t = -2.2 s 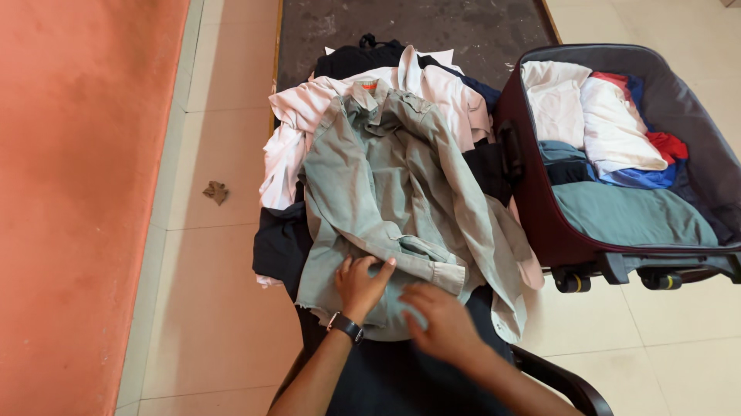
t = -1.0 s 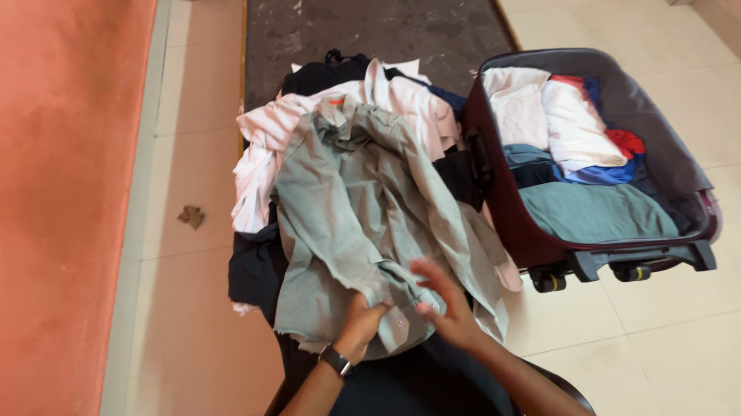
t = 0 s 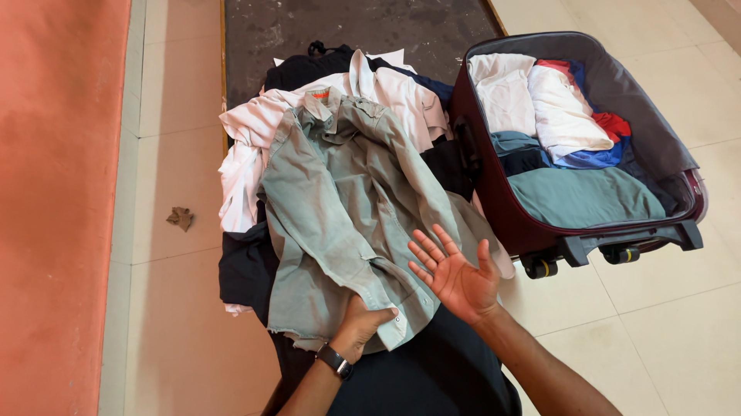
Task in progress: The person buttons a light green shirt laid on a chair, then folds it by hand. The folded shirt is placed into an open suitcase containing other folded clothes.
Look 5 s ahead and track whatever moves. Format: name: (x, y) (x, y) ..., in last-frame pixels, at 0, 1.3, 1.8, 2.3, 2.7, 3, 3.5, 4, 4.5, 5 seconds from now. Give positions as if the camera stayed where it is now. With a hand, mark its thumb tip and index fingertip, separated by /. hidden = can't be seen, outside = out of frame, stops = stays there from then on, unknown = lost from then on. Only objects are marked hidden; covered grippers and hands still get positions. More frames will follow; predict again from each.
left hand: (396, 310)/(391, 294) (399, 311)/(385, 286) (389, 313)/(386, 294) (384, 305)/(374, 278) (377, 307)/(361, 288) (378, 309)/(357, 291) (400, 318)/(384, 278) (405, 304)/(389, 293) (402, 309)/(390, 306) (389, 313)/(379, 308)
right hand: (489, 240)/(432, 227) (404, 303)/(400, 279) (412, 291)/(410, 274) (412, 294)/(410, 280) (417, 295)/(418, 270) (416, 288)/(421, 284) (405, 299)/(408, 298) (409, 289)/(399, 285) (421, 274)/(426, 269) (402, 307)/(400, 299)

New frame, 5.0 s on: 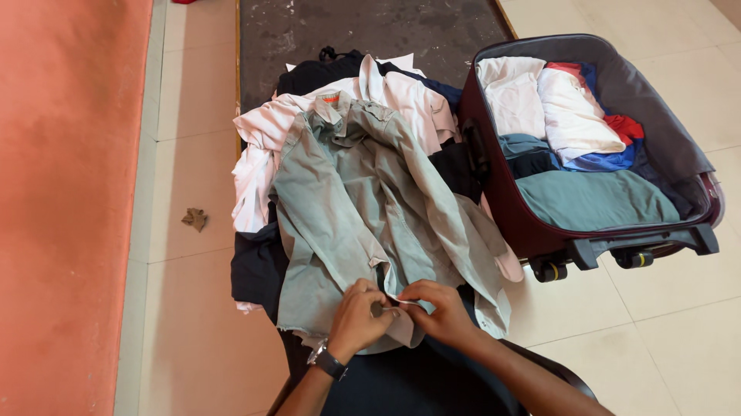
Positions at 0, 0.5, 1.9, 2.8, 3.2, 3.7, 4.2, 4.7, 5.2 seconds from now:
light green button-up shirt: (373, 222) (370, 217) (362, 212) (371, 212) (356, 129) (364, 145) (351, 146) (359, 179) (357, 186)
left hand: (392, 312)/(383, 307) (385, 306)/(381, 293) (300, 225)/(289, 221) (265, 146)/(241, 125) (243, 70)/(186, 56) (360, 219)/(342, 191) (238, 236)/(231, 231) (222, 296)/(225, 290) (226, 294)/(192, 296)
right hand: (406, 307)/(403, 298) (405, 299)/(408, 292) (390, 193)/(403, 163) (414, 129)/(427, 128) (436, 43)/(443, 17) (396, 199)/(401, 171) (451, 192)/(447, 185) (473, 256)/(459, 251) (473, 304)/(461, 293)

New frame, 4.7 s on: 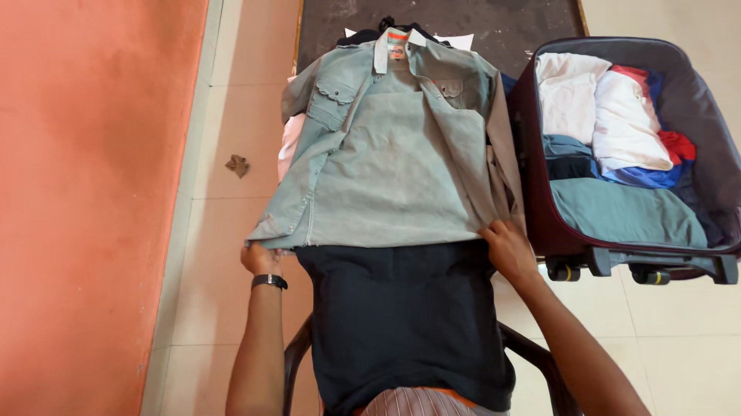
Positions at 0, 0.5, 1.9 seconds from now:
left hand: (255, 234)/(258, 230) (259, 233)/(230, 229) (471, 253)/(451, 197)
right hand: (493, 239)/(480, 233) (484, 284)/(473, 272) (600, 155)/(620, 141)

